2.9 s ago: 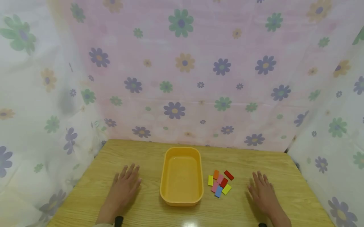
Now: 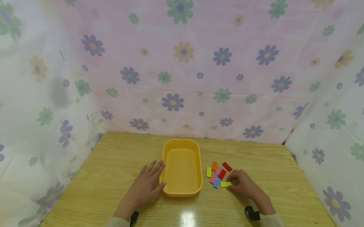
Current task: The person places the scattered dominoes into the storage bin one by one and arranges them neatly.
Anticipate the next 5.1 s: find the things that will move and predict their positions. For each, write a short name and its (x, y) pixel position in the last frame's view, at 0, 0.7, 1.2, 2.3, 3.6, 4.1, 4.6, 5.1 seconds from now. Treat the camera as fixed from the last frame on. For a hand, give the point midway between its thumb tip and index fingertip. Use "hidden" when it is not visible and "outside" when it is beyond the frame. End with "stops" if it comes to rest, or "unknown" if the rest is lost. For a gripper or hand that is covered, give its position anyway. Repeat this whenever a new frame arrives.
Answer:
yellow domino: (226, 184) (226, 186) (223, 184) (215, 180) (204, 170) (198, 169) (191, 154) (183, 148)
right hand: (222, 185) (222, 187) (220, 185) (215, 178) (207, 167) (199, 165) (193, 152) (184, 146)

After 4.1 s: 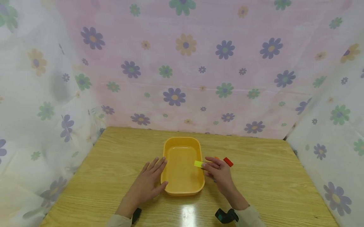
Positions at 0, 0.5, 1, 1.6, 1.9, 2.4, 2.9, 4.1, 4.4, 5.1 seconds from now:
yellow domino: (199, 164) (193, 150) (184, 144) (176, 142) (175, 147) (176, 150) stops
right hand: (201, 160) (194, 148) (186, 141) (176, 140) (175, 144) (175, 148) stops

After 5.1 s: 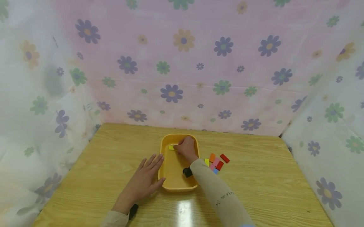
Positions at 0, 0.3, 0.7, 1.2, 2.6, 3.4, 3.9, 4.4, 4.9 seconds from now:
right hand: (172, 147) (176, 148) (177, 147) (182, 144) (222, 157) stops

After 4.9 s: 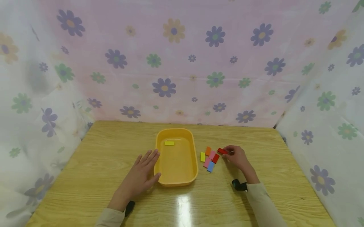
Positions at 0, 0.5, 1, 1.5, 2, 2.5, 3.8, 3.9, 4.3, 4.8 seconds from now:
red domino: (222, 151) (217, 152) (211, 152) (206, 152) (201, 150) (191, 152) (171, 142) (171, 147) stops
right hand: (219, 153) (213, 153) (208, 154) (206, 152) (200, 149) (193, 148) (171, 138) (170, 142) stops

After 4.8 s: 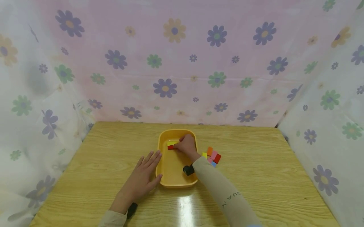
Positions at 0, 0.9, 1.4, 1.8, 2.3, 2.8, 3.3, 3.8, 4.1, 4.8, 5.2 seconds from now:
right hand: (173, 144) (177, 146) (180, 134) (202, 133) (217, 145) (215, 158) (215, 159) (215, 162) (215, 162) (215, 166) (215, 166)

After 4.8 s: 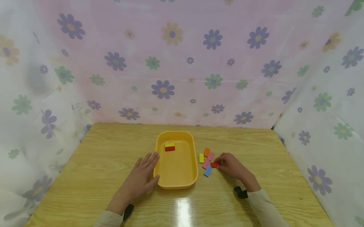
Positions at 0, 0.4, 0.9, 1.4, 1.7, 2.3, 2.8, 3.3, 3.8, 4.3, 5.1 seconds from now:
red domino: (216, 165) (215, 165) (215, 167) (215, 166) (211, 167) (202, 167) (192, 163) (187, 153) (178, 140) (170, 139) (169, 154)
right hand: (212, 166) (212, 166) (211, 168) (212, 167) (209, 167) (204, 164) (195, 160) (190, 149) (180, 136) (171, 135) (170, 149)

